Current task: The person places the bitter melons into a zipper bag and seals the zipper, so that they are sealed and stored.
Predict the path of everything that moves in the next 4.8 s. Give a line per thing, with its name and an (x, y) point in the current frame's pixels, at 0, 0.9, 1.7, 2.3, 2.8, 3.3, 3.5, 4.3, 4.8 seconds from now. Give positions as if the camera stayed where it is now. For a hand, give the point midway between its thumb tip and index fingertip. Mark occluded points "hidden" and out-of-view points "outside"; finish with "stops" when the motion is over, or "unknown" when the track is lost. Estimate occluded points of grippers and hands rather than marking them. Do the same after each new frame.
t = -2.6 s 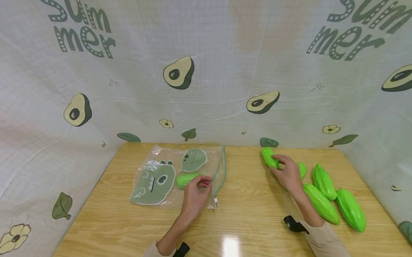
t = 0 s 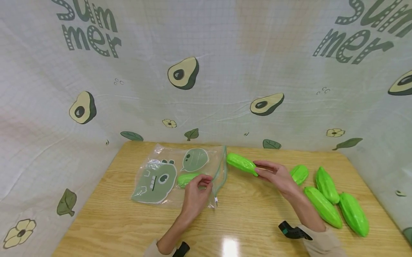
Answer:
green bitter melon: (242, 163) (235, 166) (228, 167) (223, 168) (219, 167) (215, 168) (214, 168) (209, 169) (205, 169)
right hand: (258, 167) (249, 169) (242, 170) (237, 170) (233, 170) (228, 170) (227, 170) (222, 171) (218, 171)

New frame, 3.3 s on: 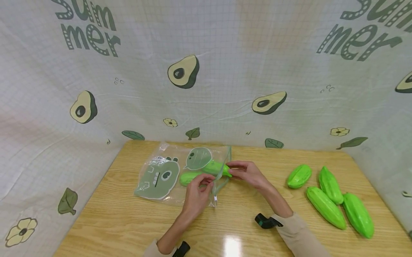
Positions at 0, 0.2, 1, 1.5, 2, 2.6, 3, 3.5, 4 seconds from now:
green bitter melon: (216, 168) (215, 168) (210, 169) (206, 169) (201, 170) stops
right hand: (229, 170) (228, 170) (223, 170) (219, 171) (217, 172) (214, 173) (215, 173) (216, 172) (222, 173)

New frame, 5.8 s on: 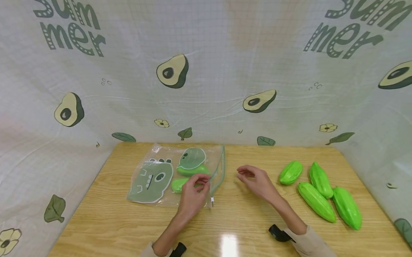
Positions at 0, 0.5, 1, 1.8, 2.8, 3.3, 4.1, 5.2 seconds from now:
right hand: (239, 176) (249, 177) (258, 177) (273, 175) (282, 180) (285, 182) (285, 183) (288, 172)

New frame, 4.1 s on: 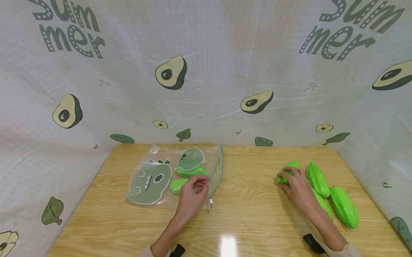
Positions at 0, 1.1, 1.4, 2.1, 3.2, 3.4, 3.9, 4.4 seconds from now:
green bitter melon: (289, 172) (286, 167) (282, 165) (275, 163) (256, 160) (253, 160) (245, 159) (239, 161)
right hand: (283, 183) (285, 171) (287, 169) (283, 167) (268, 162) (265, 162) (259, 161) (252, 162)

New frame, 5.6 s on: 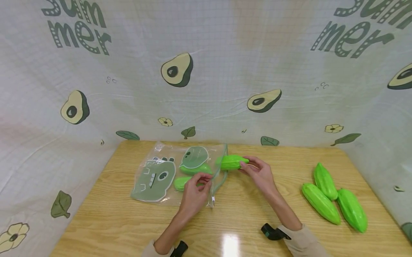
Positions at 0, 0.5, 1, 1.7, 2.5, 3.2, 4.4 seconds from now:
green bitter melon: (232, 162) (228, 163) (225, 164) (220, 165) (215, 166) (212, 166) (206, 168)
right hand: (244, 162) (240, 163) (237, 163) (232, 165) (228, 165) (224, 165) (218, 167)

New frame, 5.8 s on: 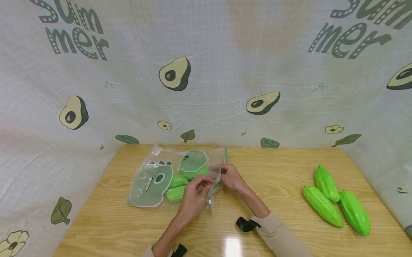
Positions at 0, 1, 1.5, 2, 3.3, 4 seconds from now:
right hand: (210, 174) (207, 175) (210, 178) (213, 179) (224, 179) (237, 181)

